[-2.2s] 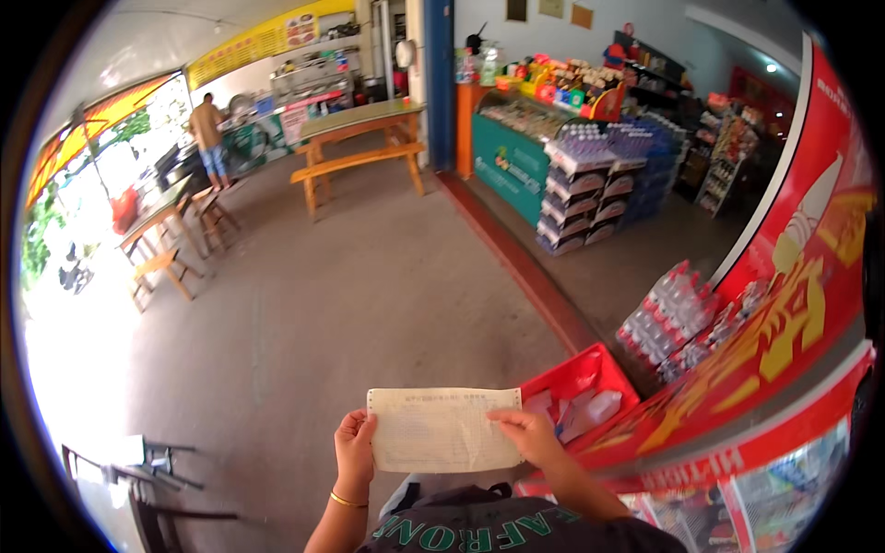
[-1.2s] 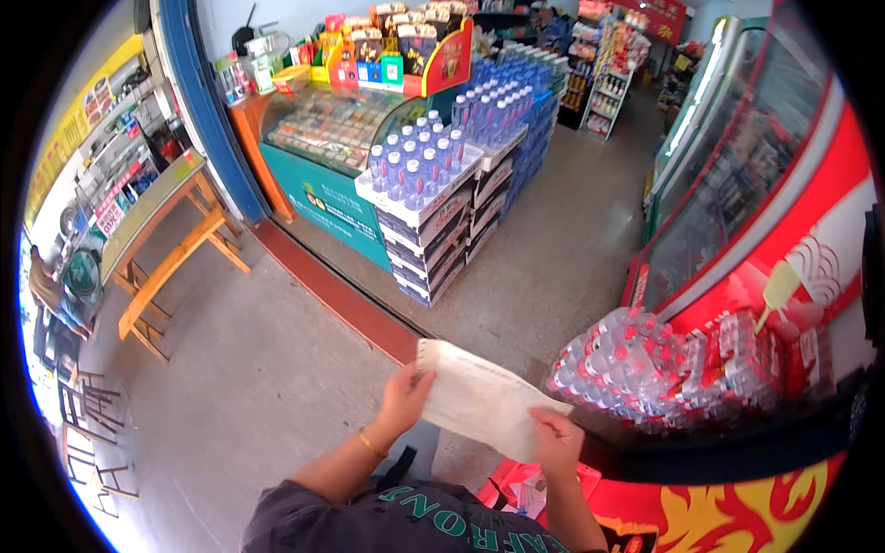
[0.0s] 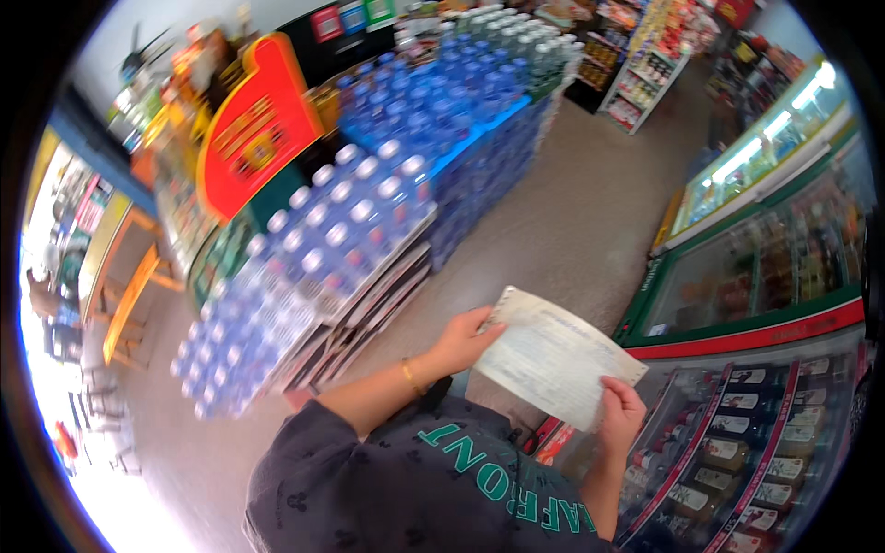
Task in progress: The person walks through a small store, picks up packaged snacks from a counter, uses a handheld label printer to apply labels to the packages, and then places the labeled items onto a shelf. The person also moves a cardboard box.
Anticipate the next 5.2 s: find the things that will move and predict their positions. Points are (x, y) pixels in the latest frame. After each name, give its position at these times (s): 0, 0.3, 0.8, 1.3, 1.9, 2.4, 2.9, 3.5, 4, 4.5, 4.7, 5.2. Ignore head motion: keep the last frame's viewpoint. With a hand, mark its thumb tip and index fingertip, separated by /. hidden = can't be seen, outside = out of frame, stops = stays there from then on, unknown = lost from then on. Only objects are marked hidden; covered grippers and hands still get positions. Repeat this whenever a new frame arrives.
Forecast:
printed paper invoice: (556, 359) (627, 229) (641, 121) (636, 74) (628, 45) (631, 47) (634, 47) (611, 21) (579, 7) outside outside outside
left hand: (503, 327)/(504, 320) (586, 200)/(586, 199) (613, 112)/(610, 115) (621, 67)/(607, 52) (623, 37)/(619, 37) (627, 50)/(623, 50) (632, 66)/(628, 67) (601, 22)/(598, 23) (569, 7)/(567, 11) outside outside outside
right hand: (608, 391)/(606, 380) (667, 268)/(668, 254) (680, 131)/(674, 127) (658, 71)/(653, 69) (635, 38)/(631, 38) (626, 33)/(625, 34) (638, 35)/(636, 36) (617, 18)/(615, 17) (588, 2)/(585, 2) outside outside outside

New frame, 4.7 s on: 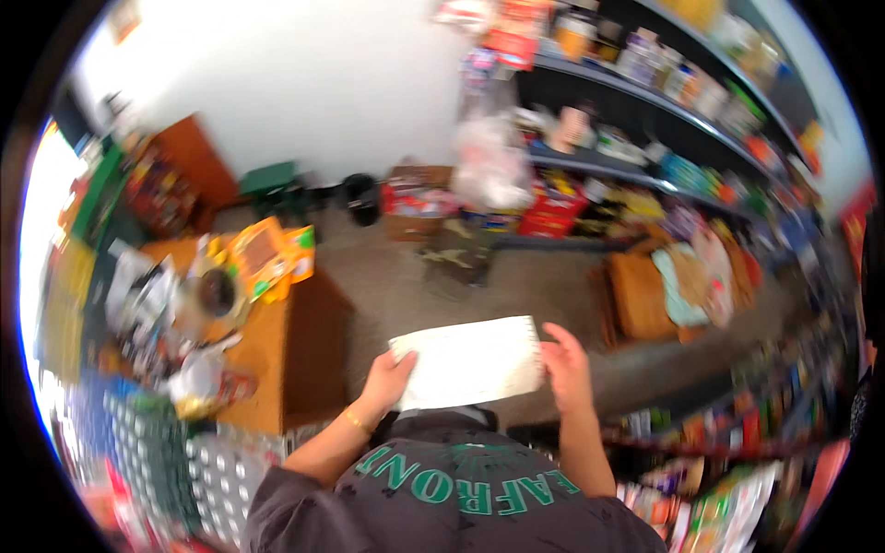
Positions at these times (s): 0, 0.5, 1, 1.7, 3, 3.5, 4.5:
printed paper invoice: (465, 364) (371, 243) (248, 187) (178, 219) (198, 213) (188, 240) (202, 248)
orange snack packet: (263, 254) (263, 254) (263, 254) (265, 253) (277, 266) stops
left hand: (415, 356)/(425, 354) (368, 292)/(376, 289) (288, 235)/(292, 230) (288, 265)/(289, 264) (239, 219)/(241, 225) (208, 215)/(210, 221) (254, 177)/(252, 184)
right hand: (544, 352)/(546, 330) (470, 233)/(462, 227) (338, 170)/(333, 175) (196, 210)/(194, 218) (228, 211)/(230, 214) (221, 243)/(224, 244) (246, 225)/(247, 221)

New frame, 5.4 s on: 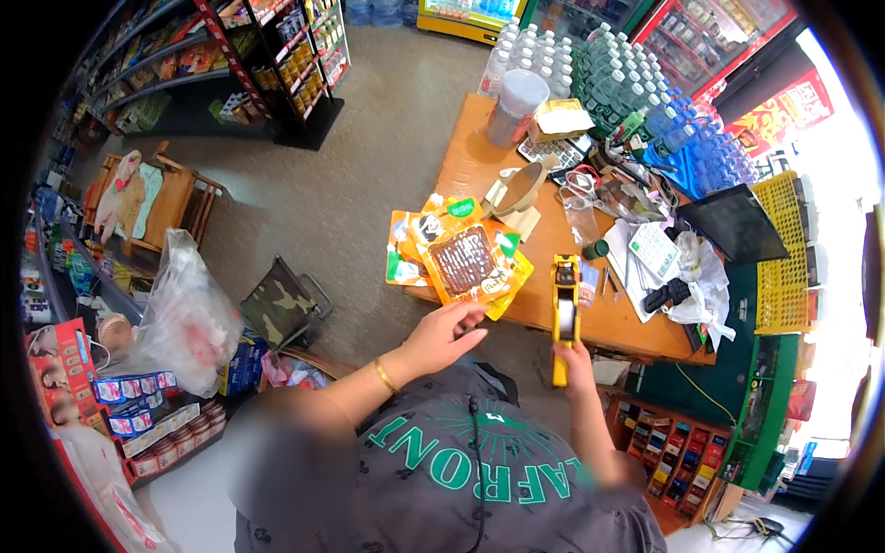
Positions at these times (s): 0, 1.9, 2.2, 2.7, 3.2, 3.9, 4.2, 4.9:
yellow price label gun: (566, 307) (458, 343) (463, 337) (482, 336) (485, 337) (458, 298) (518, 338) (481, 285)
left hand: (479, 332)/(485, 311) (436, 274)/(484, 274) (442, 275)/(485, 277) (457, 277)/(498, 278) (461, 274)/(505, 277) (411, 244)/(461, 240) (485, 300)/(503, 295) (446, 290)/(444, 290)
right hand: (555, 349)/(554, 339) (517, 281)/(521, 272) (533, 264)/(531, 257) (539, 272)/(539, 266) (545, 275)/(547, 269) (489, 367)/(481, 337) (493, 378)/(500, 351) (484, 329)/(491, 316)

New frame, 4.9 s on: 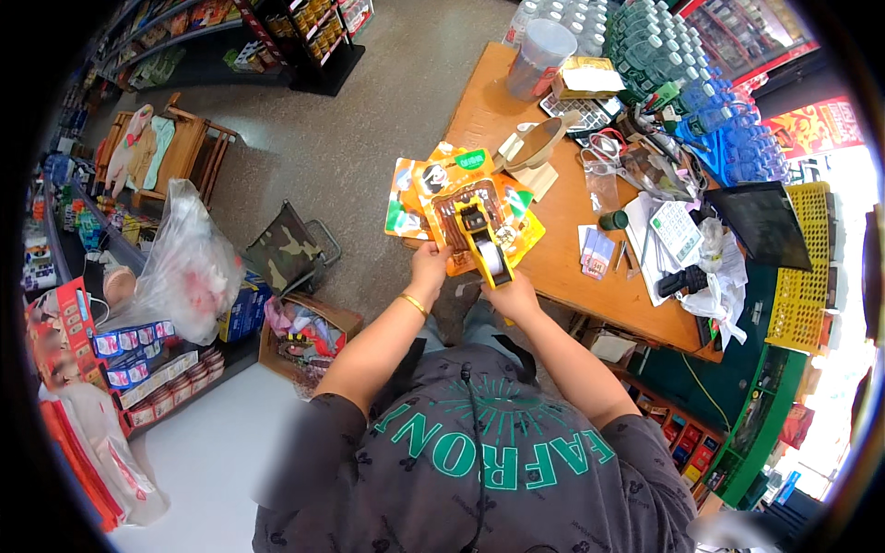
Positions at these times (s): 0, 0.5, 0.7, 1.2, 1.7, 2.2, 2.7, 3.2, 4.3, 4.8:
yellow price label gun: (484, 245) (579, 287) (586, 288) (616, 283) (653, 283) (654, 288) (637, 280) (625, 285) (655, 286) (670, 296)
orange snack packet: (459, 212) (470, 208) (474, 209) (473, 211) (500, 262) (556, 231) stops
orange snack packet: hidden hidden hidden hidden (486, 194) (486, 194) (476, 201) (475, 197) (639, 259) (581, 249)
left hand: (450, 246)/(448, 245) (482, 247)/(472, 213) (486, 249)/(477, 213) (465, 241)/(441, 214) (472, 279)/(479, 276) (521, 246)/(513, 248) (468, 246)/(477, 206) (392, 207)/(410, 189) (528, 213)/(545, 197) (534, 213)/(533, 216)
right hand: (484, 292)/(494, 278) (558, 326)/(559, 325) (566, 326)/(566, 324) (598, 319)/(595, 314) (629, 313)/(627, 305) (631, 319)/(628, 310) (616, 323)/(614, 305) (607, 332)/(604, 313) (631, 331)/(632, 310) (647, 339)/(643, 318)

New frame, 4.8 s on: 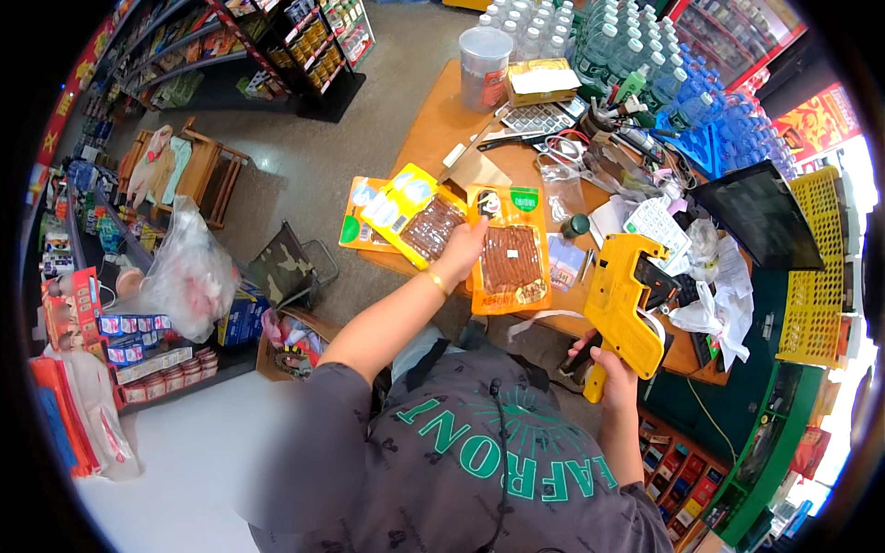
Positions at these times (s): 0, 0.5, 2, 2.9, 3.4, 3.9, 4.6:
yellow price label gun: (626, 304) (619, 304) (597, 276) (495, 310) (551, 279) (621, 263) (599, 306)
orange snack packet: (509, 250) (515, 239) (408, 227) stops
yellow snack packet: (422, 220) (422, 220) (432, 224) (357, 258) (394, 244) (504, 226) (532, 236)
left hand: (485, 222)/(490, 227) (518, 246)/(482, 204) (415, 231)/(419, 232) (389, 195)/(409, 209) (425, 180)/(447, 196) (474, 198)/(520, 200) (538, 245)/(490, 208)
right hand: (595, 353)/(595, 330) (588, 353)/(585, 332) (575, 330)/(571, 308) (501, 367)/(496, 341) (526, 346)/(527, 310) (563, 303)/(573, 273) (545, 329)/(560, 302)

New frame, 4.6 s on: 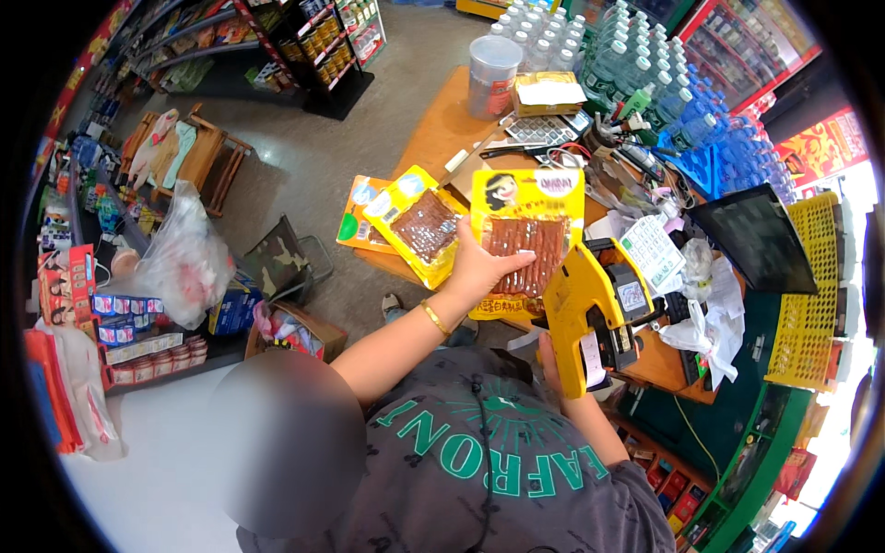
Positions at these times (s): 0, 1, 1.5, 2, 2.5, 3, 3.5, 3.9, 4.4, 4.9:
yellow price label gun: (589, 318) (554, 286) (535, 286) (476, 324) (459, 338) (384, 290) (356, 282) (369, 263) (425, 276) (543, 327)
yellow snack packet: (526, 245) (514, 225) stops
yellow snack packet: (419, 225) (428, 226) (428, 221) (427, 219) (379, 168) (280, 190) (305, 180) (314, 171) (342, 182) (494, 257)
left hand: (531, 254)/(486, 215) (403, 232)/(399, 237) (383, 219)/(386, 212) (392, 217)/(396, 217) (336, 179)/(350, 176) (289, 135)/(308, 138) (313, 126)/(341, 129) (326, 112)/(362, 112) (361, 128)/(396, 129) (444, 261)/(463, 266)
right hand: (534, 338)/(550, 312) (527, 325)/(537, 309) (498, 324)/(509, 308) (432, 349)/(450, 334) (411, 361)/(422, 344) (356, 344)/(358, 318) (334, 331)/(345, 306) (340, 308)/(351, 289) (374, 316)/(392, 292) (485, 331)/(505, 317)

